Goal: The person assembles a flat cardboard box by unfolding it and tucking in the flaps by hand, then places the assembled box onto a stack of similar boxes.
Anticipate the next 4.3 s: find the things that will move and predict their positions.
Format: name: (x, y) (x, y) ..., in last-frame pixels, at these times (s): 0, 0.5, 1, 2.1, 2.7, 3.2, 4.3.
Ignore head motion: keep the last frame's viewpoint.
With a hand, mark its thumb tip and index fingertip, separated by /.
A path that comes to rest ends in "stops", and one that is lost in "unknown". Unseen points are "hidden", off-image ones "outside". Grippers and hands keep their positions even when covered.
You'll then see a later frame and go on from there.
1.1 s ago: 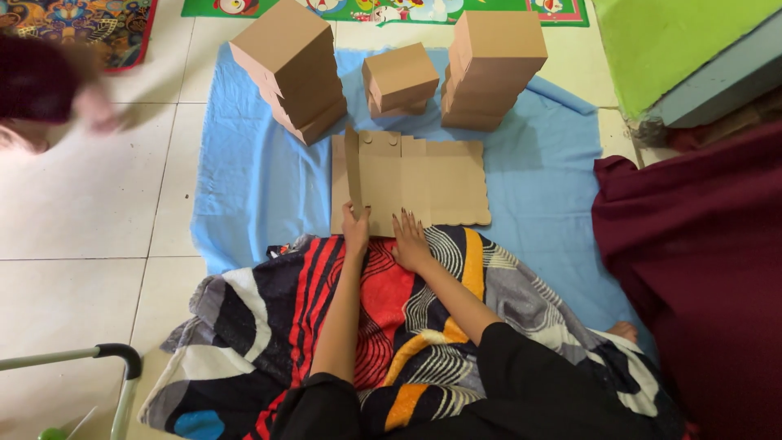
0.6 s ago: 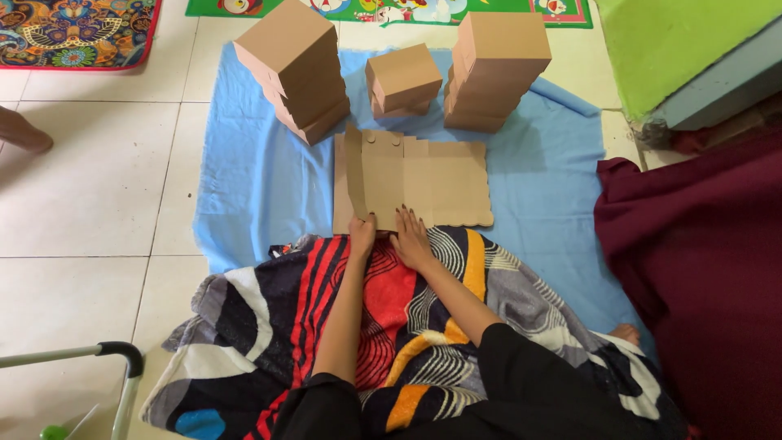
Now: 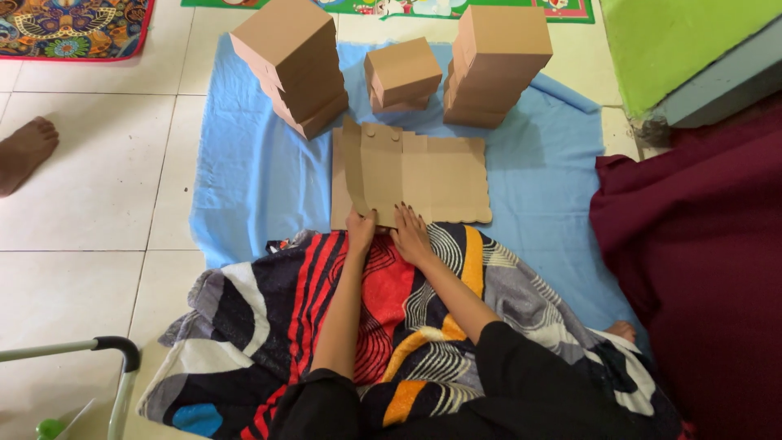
flat brown cardboard box blank: (415, 181) (414, 179) (415, 181) (415, 183) (426, 179) (432, 192) (439, 194)
left hand: (374, 212)/(367, 199) (376, 211)/(372, 205) (371, 211)/(364, 198) (367, 212)/(350, 201) (403, 228)/(378, 204) (366, 207)/(365, 204) (378, 219)/(385, 220)
right hand: (392, 228)/(395, 207) (396, 227)/(394, 208) (396, 227)/(394, 209) (398, 224)/(392, 220) (425, 208)/(417, 205) (410, 226)/(402, 223) (466, 214)/(495, 213)

